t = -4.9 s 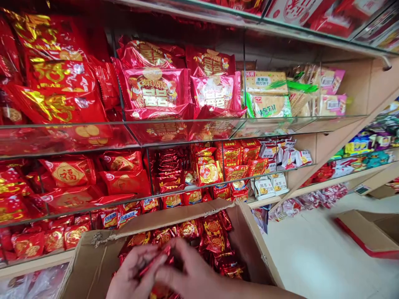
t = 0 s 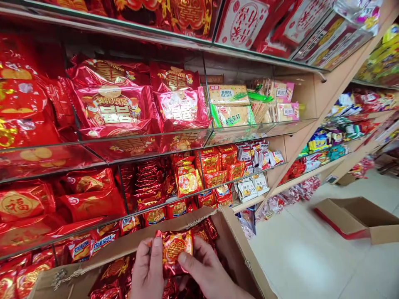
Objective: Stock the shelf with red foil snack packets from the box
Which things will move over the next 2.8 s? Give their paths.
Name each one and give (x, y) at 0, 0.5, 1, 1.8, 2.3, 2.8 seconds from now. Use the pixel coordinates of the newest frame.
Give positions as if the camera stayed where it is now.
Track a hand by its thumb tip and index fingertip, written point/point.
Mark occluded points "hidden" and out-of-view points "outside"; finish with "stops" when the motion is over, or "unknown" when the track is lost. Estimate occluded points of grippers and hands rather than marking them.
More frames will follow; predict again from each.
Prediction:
red and gold foil snack packet: (176, 250) (180, 242) (191, 233) (186, 225) hidden hidden
right hand: (183, 251)/(178, 244) (188, 246)/(187, 240) (197, 236)/(202, 228) (190, 223)/(198, 216) (168, 179)/(165, 179) (147, 175)/(152, 175)

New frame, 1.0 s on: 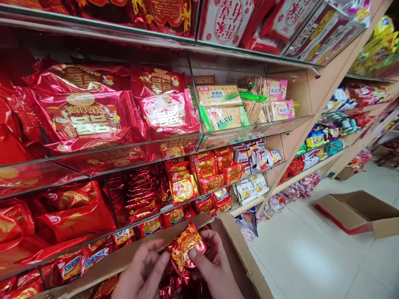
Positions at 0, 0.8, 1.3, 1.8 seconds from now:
red and gold foil snack packet: (186, 248) (180, 240) hidden hidden
right hand: (193, 251)/(199, 240) (185, 238)/(193, 229) (161, 189)/(158, 188) (139, 185)/(145, 184)

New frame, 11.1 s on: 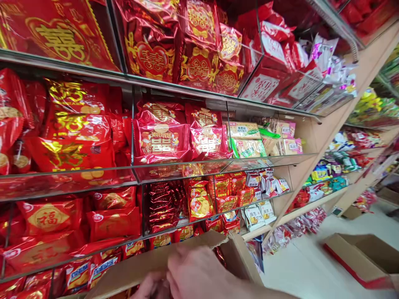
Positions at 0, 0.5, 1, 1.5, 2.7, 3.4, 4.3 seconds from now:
red and gold foil snack packet: hidden hidden outside (194, 292) (190, 281) (199, 278) (184, 237)

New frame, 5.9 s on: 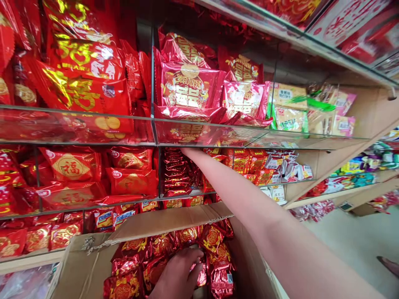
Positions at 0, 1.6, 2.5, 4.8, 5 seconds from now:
right hand: (175, 136)/(178, 133) (172, 166)/(170, 167) (205, 240)/(200, 244) unknown

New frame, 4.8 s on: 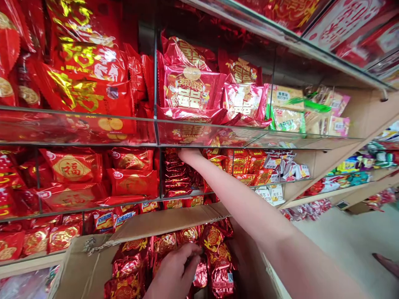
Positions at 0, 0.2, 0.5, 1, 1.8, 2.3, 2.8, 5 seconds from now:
red and gold foil snack packet: hidden hidden hidden hidden (203, 252) (204, 263) (194, 234) hidden
left hand: (197, 257)/(203, 259) (190, 285)/(199, 273) (192, 280)/(196, 281) (189, 237)/(191, 239) (190, 240)/(188, 233) (188, 241)/(186, 239) (199, 243)/(196, 244) (203, 256)/(207, 261)

